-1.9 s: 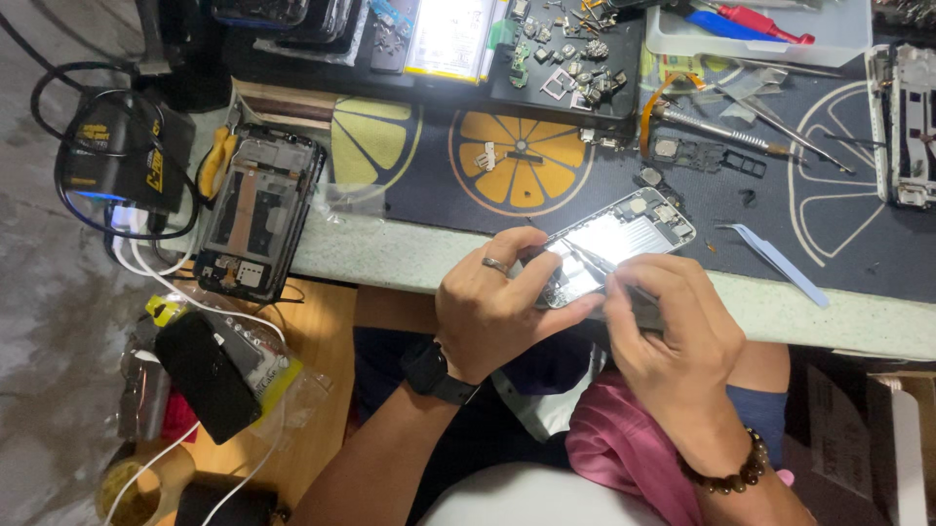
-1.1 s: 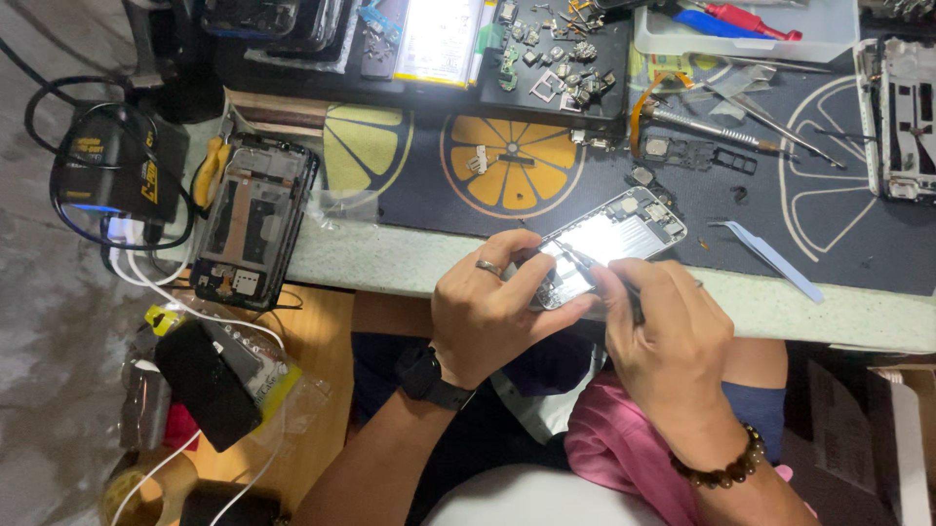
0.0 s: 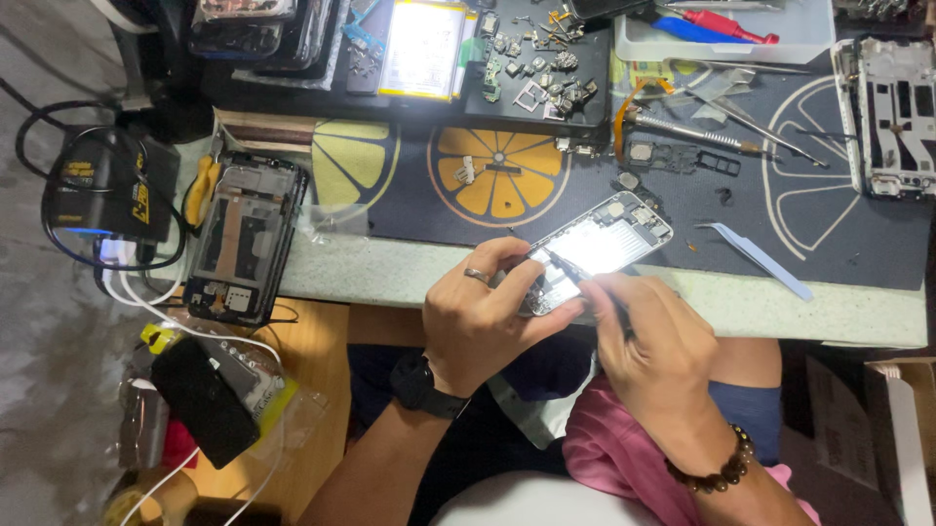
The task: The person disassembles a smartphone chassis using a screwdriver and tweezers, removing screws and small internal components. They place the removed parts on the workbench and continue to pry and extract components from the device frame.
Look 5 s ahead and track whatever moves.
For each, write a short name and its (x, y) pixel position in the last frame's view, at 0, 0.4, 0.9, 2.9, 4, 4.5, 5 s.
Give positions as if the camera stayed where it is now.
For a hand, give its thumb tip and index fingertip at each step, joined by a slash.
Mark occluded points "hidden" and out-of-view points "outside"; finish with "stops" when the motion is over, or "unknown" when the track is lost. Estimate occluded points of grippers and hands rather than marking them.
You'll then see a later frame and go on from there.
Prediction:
silver precision screwdriver with red cap: (594, 288) (594, 290) (656, 260) (601, 252) (613, 265) (617, 262) (617, 258)
left hand: (576, 297)/(535, 269) (577, 298)/(535, 267) (580, 302)/(540, 271) (563, 260)/(576, 235) (564, 274)/(563, 256) (560, 267)/(563, 249) (560, 266)/(563, 247)
right hand: (593, 287)/(602, 280) (594, 286)/(603, 276) (648, 264)/(660, 253) outside (700, 229)/(712, 195) outside outside

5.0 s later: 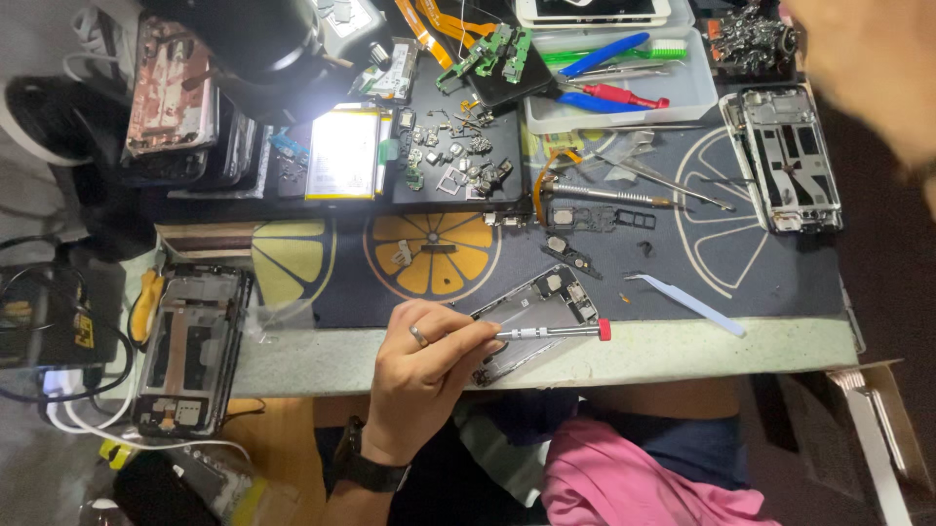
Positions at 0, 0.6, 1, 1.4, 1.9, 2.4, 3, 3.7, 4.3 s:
silver precision screwdriver with red cap: (544, 332) (552, 338) (591, 331) (566, 350) (530, 360) (508, 370) (509, 364) (506, 367) (502, 367)
left hand: (493, 344)/(492, 329) (503, 357)/(491, 325) (507, 404)/(476, 341) (492, 387)/(449, 310) (500, 381)/(430, 302) (495, 380)/(427, 301) (501, 383)/(430, 302) (503, 384)/(439, 303) (494, 380)/(432, 300)
right hand: (800, 32)/(782, 4) (564, 333)/(577, 314) (591, 340)/(622, 321) (558, 352)/(597, 337) (523, 359)/(547, 352) (502, 367)/(517, 367) (505, 364)/(518, 363) (500, 365)/(516, 365) (501, 375)/(509, 370)

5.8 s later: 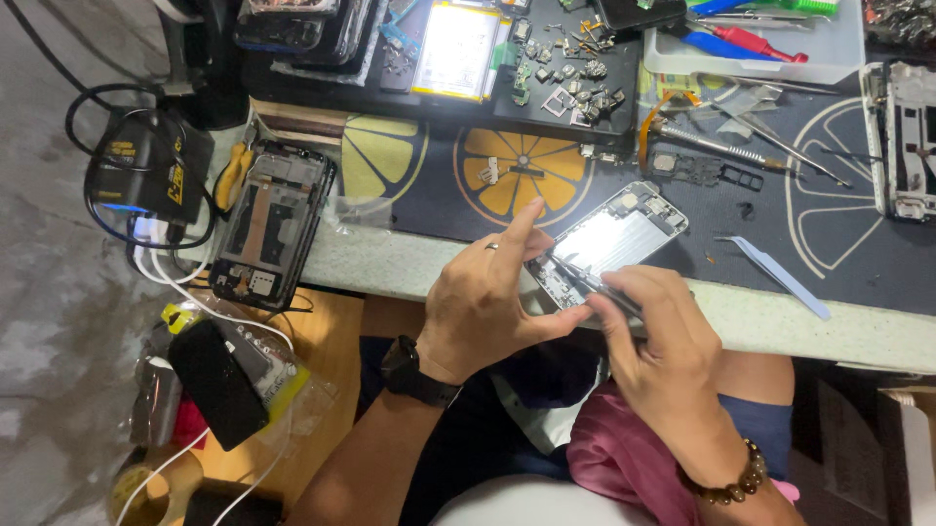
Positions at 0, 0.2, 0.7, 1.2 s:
silver precision screwdriver with red cap: (603, 289) (593, 287) (595, 288) (644, 275)
right hand: (599, 294)/(613, 276) (595, 301)/(609, 276) (598, 296)/(611, 277) (650, 288)/(667, 276)

